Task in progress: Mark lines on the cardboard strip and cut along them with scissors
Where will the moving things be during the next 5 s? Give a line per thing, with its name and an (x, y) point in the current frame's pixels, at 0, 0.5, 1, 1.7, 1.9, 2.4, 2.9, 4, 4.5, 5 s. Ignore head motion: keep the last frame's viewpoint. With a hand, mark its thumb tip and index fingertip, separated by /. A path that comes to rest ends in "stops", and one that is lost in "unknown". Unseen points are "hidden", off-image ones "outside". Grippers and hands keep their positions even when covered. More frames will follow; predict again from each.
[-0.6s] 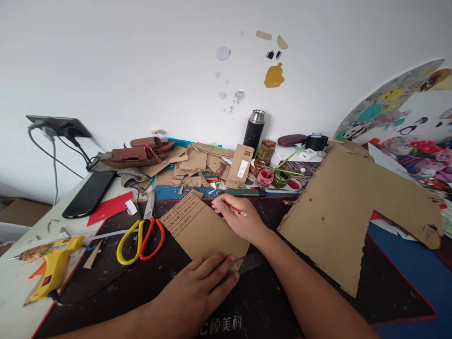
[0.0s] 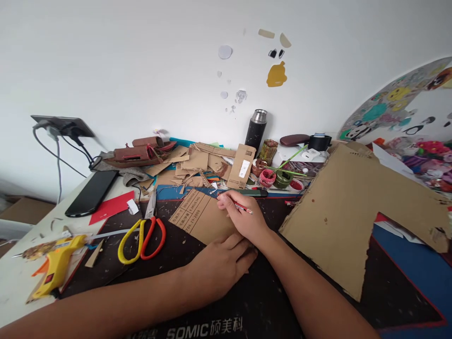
red pencil: (234, 204) (240, 200) (243, 197) (242, 197) (244, 196) (242, 198) (240, 199) (239, 201) (239, 202) (242, 198)
clear plastic ruler: hidden hidden (232, 261) (232, 261) (232, 261) (232, 261) (236, 260) (215, 232) (217, 231) (219, 226)
printed cardboard strip: (207, 223) (211, 222) (217, 223) (213, 223) (214, 223) (215, 226) (209, 225) stops
left hand: (231, 268)/(241, 250) (199, 253)/(215, 249) (188, 250)/(205, 220) (205, 244)/(209, 226) (198, 245)/(207, 225) (190, 248)/(196, 201) (224, 305)/(216, 248) (190, 241)/(201, 235) (184, 251)/(195, 239) (195, 255)/(195, 230)
right hand: (206, 194)/(203, 203) (213, 187)/(207, 198) (217, 185)/(210, 195) (216, 184)/(209, 195) (218, 184)/(210, 194) (215, 185)/(209, 197) (214, 187)/(208, 197) (212, 189)/(206, 201) (211, 191)/(206, 202) (215, 185)/(209, 197)

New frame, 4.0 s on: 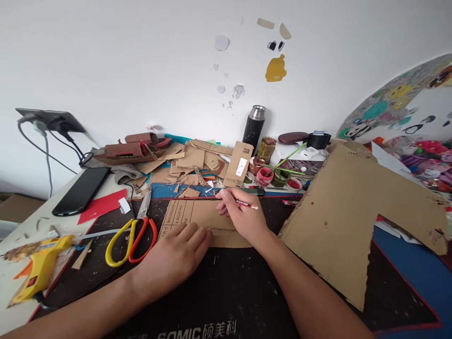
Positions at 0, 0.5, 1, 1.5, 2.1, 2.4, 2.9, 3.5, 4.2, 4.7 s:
red pencil: (236, 201) (236, 201) (239, 198) (236, 200) (233, 200) (232, 201) (230, 202) (239, 196) (253, 190) (249, 190)
clear plastic ruler: (210, 232) (213, 231) (216, 225) (214, 222) (211, 221) (210, 220) (211, 220) (212, 221) (217, 222) (217, 223)
left hand: (185, 241)/(197, 235) (179, 252)/(190, 239) (190, 256)/(190, 230) (190, 256)/(187, 227) (187, 253)/(189, 225) (186, 252)/(189, 226) (187, 254)/(189, 225) (186, 256)/(190, 224) (187, 253)/(193, 225) (188, 252)/(190, 224)
right hand: (207, 188)/(202, 200) (206, 190)/(202, 202) (210, 184)/(205, 196) (207, 187)/(202, 198) (207, 187)/(202, 199) (207, 189)/(202, 201) (206, 190)/(200, 202) (214, 181)/(208, 194) (227, 173)/(221, 185) (224, 174)/(218, 186)

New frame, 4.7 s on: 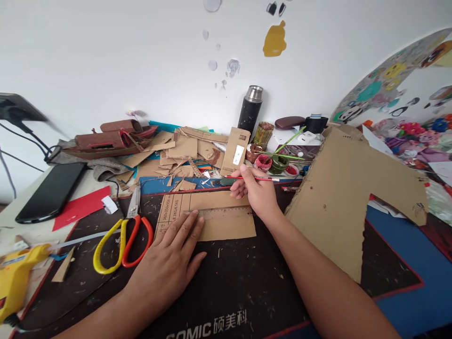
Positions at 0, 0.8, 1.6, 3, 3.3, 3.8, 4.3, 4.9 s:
red pencil: (252, 178) (251, 181) (254, 181) (248, 183) (249, 182) (245, 186) (243, 187) (242, 188)
right hand: (226, 163)/(218, 176) (222, 164)/(220, 191) (223, 164)/(223, 192) (218, 168)/(218, 193) (217, 167)/(219, 192) (212, 172)/(214, 197) (210, 175)/(211, 198) (208, 176)/(206, 194)

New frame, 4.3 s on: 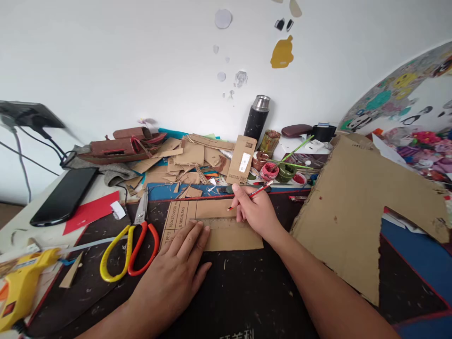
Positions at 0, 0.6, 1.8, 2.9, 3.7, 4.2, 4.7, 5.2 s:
red pencil: (250, 196) (249, 197) (250, 195) (250, 195) (252, 193) (255, 194) (263, 200) (265, 203)
right hand: (217, 183)/(217, 206) (216, 185)/(211, 202) (216, 185)/(218, 209) (216, 186)/(217, 210) (220, 181)/(220, 207) (223, 180)/(224, 206) (228, 187)/(228, 211) (233, 188)/(230, 212)

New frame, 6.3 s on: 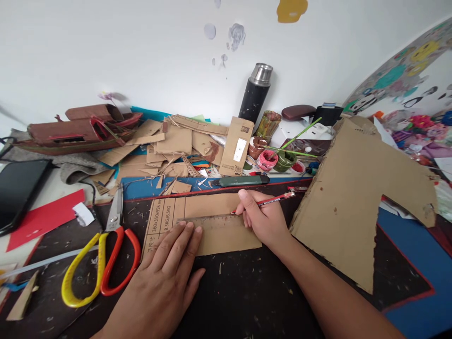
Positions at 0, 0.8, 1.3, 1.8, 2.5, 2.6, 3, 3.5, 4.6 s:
red pencil: (263, 203) (264, 203) (263, 204) (264, 203) (264, 203) (263, 204) (263, 204) (263, 204) (284, 196)
right hand: (224, 189)/(221, 213) (225, 187)/(223, 213) (224, 188)/(222, 214) (225, 187)/(223, 212) (226, 187)/(224, 213) (226, 187)/(223, 213) (225, 188)/(223, 213) (225, 188)/(223, 213) (250, 174)/(237, 199)

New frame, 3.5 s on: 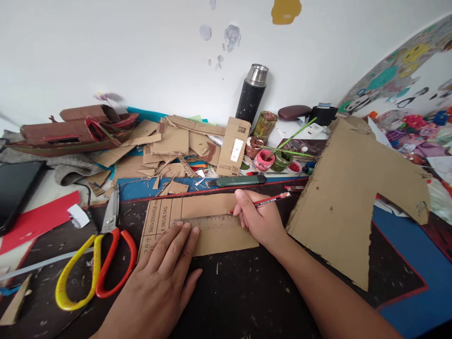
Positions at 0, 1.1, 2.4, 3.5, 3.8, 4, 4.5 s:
red pencil: (259, 203) (279, 195) (300, 199) (284, 202) (288, 200) (294, 197) (304, 194)
clear plastic ruler: (215, 222) (216, 222) (251, 218) (249, 216) (250, 216) (255, 216) (261, 216)
left hand: (185, 263)/(185, 228) (184, 263)/(184, 228) (228, 258)/(226, 225) (237, 261)/(237, 220) (236, 261)/(233, 222) stops
right hand: (222, 188)/(220, 213) (246, 173)/(234, 199) (264, 174)/(243, 196) (244, 182)/(232, 204) (248, 179)/(234, 202) (255, 176)/(239, 199) (266, 169)/(249, 195)

